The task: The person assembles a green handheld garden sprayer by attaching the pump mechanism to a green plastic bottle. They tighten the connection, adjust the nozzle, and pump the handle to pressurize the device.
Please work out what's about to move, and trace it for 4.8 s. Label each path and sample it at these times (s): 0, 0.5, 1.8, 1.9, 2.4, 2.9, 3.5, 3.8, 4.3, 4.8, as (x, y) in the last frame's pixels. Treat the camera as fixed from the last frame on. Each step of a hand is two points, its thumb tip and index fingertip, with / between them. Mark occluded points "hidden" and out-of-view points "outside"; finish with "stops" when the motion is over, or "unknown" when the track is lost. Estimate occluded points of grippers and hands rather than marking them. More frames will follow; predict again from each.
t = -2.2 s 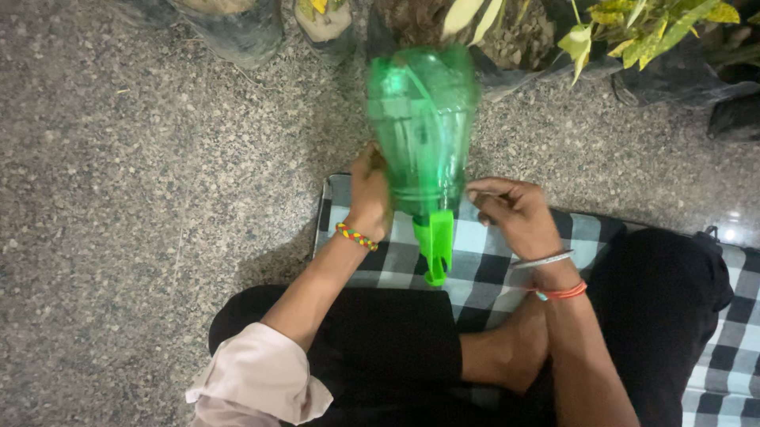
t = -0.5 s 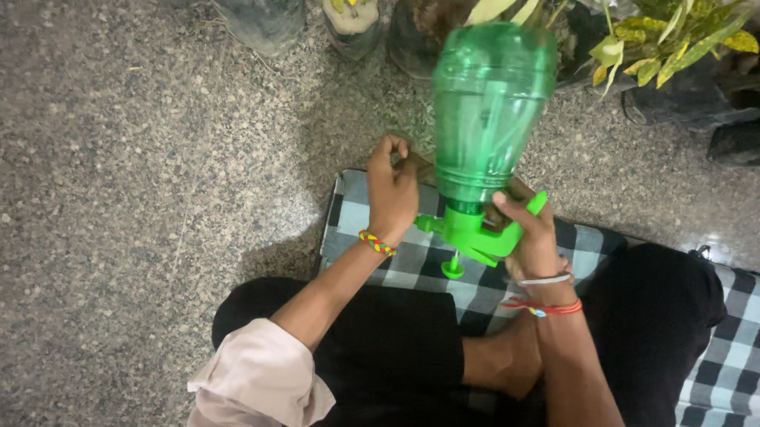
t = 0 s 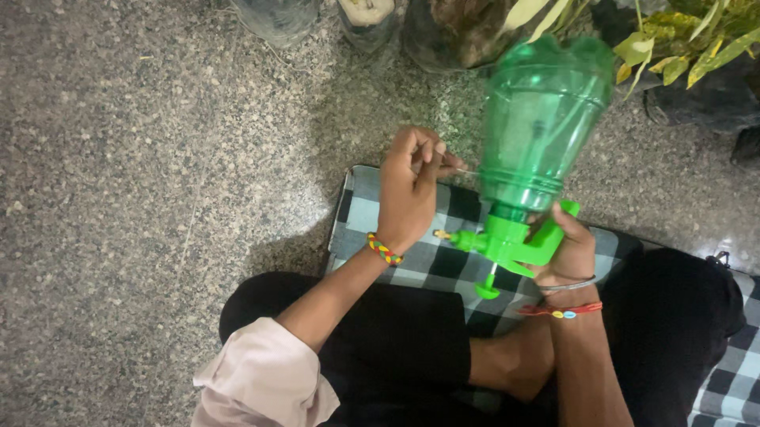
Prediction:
green pump spray bottle: (531, 160) (512, 158) (492, 163) (497, 164) (516, 165) (493, 159) (488, 153) (510, 140) (453, 129) (442, 132)
thin white string: (465, 171) (457, 165) (446, 161) (445, 161) (452, 164) (457, 167) hidden hidden hidden hidden
left hand: (438, 153)/(426, 159) (436, 162)/(434, 165) (427, 158)/(437, 149) (422, 155)/(431, 147) (420, 149)/(423, 145) (438, 165)/(450, 154) (455, 168)/(456, 164) (458, 176)/(442, 186) (413, 165)/(398, 179) (407, 162)/(395, 177)
right hand: (559, 205)/(542, 212) (545, 201)/(529, 206) (520, 202)/(512, 203) (528, 201)/(520, 208) (541, 207)/(534, 212) (511, 200)/(507, 198) (486, 196)/(513, 174) (493, 197)/(548, 162) (432, 203)/(486, 154) (502, 188)/(502, 161)

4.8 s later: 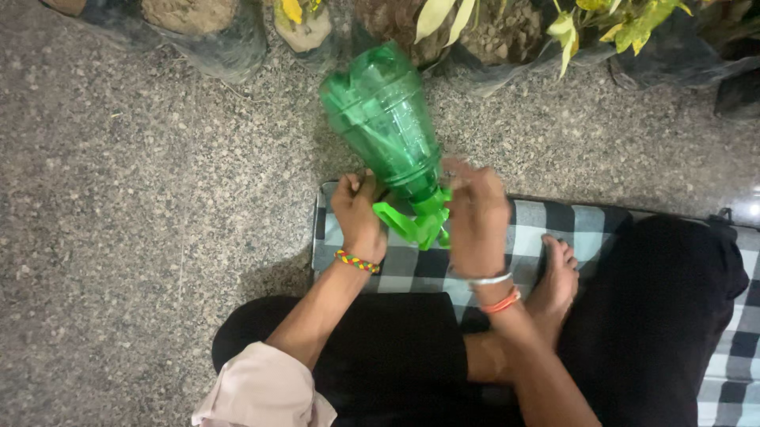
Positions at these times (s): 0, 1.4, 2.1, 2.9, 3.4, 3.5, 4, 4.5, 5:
green pump spray bottle: (395, 139) (397, 138) (392, 134) (393, 143) (395, 148) (392, 144) (396, 148) (396, 146) (418, 131)
thin white string: hidden (466, 165) (454, 162) (451, 156) (451, 147) (453, 142) (453, 139) (474, 168) (482, 157)
left hand: (371, 172)/(362, 189) (378, 177)/(367, 185) (374, 172)/(368, 187) (373, 178)/(367, 181) (365, 175)/(362, 171) (364, 174)/(362, 167) (370, 170)/(374, 160) (365, 168)/(359, 164) (374, 158)/(359, 165)
right hand: (458, 186)/(453, 160) (481, 149)/(474, 151) (451, 163)/(446, 160) (464, 147)/(455, 147) (474, 134)/(468, 133) (478, 129)/(473, 130) (474, 128)/(467, 131) (460, 160)/(453, 157) (471, 152)/(471, 148)

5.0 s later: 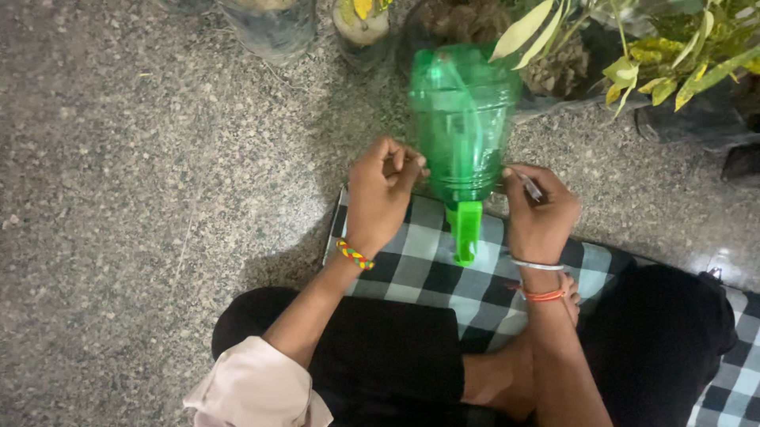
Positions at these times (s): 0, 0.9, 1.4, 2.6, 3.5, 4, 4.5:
green pump spray bottle: (463, 145) (460, 140) (453, 137) (411, 129) (400, 128) (397, 125) (403, 128)
thin white string: (522, 180) (513, 176) (510, 186) (445, 154) hidden hidden hidden
left hand: (415, 163)/(400, 168) (433, 183)/(433, 179) (442, 198)/(444, 194) (424, 176)/(433, 160) (420, 158)/(424, 144) (411, 170)/(425, 147) (421, 158)/(421, 148)
right hand: (509, 174)/(509, 170) (500, 173)/(501, 163) (492, 178)/(493, 168) (453, 163)/(449, 150) (432, 156)/(429, 139) (439, 156)/(427, 146) (431, 246)/(443, 190)

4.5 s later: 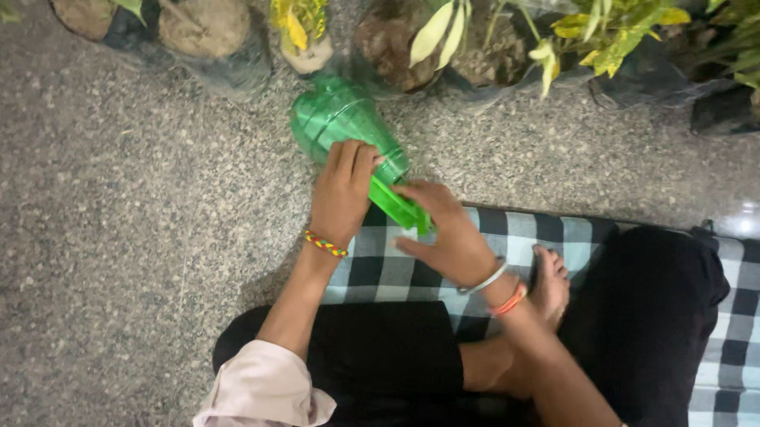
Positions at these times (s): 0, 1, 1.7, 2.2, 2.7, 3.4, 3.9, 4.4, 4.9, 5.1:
green pump spray bottle: (356, 140) (450, 162) (453, 153) (370, 141) (356, 136) (362, 180) (378, 185) (286, 183) (311, 124) (329, 139)
thin white string: hidden (394, 125) (341, 148) (274, 159) stops
left hand: (378, 165)/(375, 155) (359, 143)/(356, 143) (343, 143)/(353, 149) (405, 171)/(356, 99) (404, 168)/(337, 101) (224, 335)/(194, 334) (330, 414)/(305, 410) (327, 422)/(295, 416) (322, 420)/(292, 425) (331, 419)/(301, 420)
right hand: (400, 244)/(399, 190) (514, 212)/(522, 190) (547, 131)/(508, 184) (368, 85)/(381, 135) (339, 74)/(358, 116) (386, 171)/(398, 204) (386, 186)/(391, 210) (239, 76)/(275, 117) (256, 35)/(285, 84) (248, 59)/(277, 91)

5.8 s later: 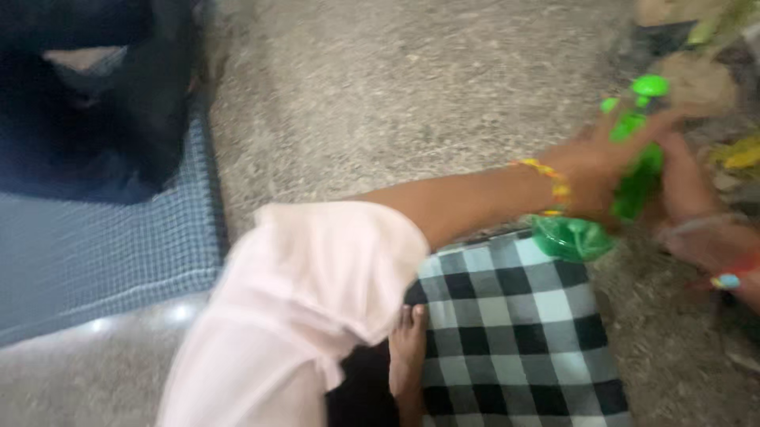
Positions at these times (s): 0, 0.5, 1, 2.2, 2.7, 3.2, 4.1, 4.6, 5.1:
green pump spray bottle: (594, 202) (653, 153) (674, 229) (679, 223) stops
left hand: (618, 235)/(691, 108) (690, 237)/(724, 131) (639, 281)/(729, 186) (711, 156)/outside (738, 148)/outside outside outside (722, 153)/outside outside
right hand: (660, 125)/(610, 135) (686, 165)/(662, 155) (680, 238)/(674, 221) (734, 191)/(698, 215) (743, 181)/(700, 204) (751, 180)/(707, 192) (752, 181)/(707, 201) stops

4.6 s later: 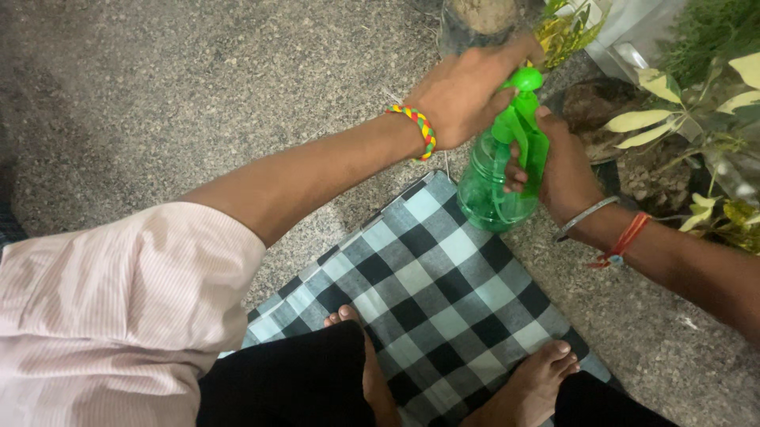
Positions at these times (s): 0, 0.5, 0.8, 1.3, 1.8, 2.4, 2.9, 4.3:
left hand: (510, 91)/(534, 56) outside/(526, 0) (535, 75)/(532, 66) (530, 68)/(531, 64) (521, 74)/(502, 61) (510, 84)/(515, 46) (503, 106)/(511, 88) (522, 120)/(538, 77)
right hand: (541, 111)/(520, 135) (542, 107)/(519, 140) (529, 120)/(512, 161) (532, 114)/(514, 160) (518, 136)/(506, 173) (521, 133)/(507, 173) (520, 133)/(508, 171) (542, 121)/(520, 153)

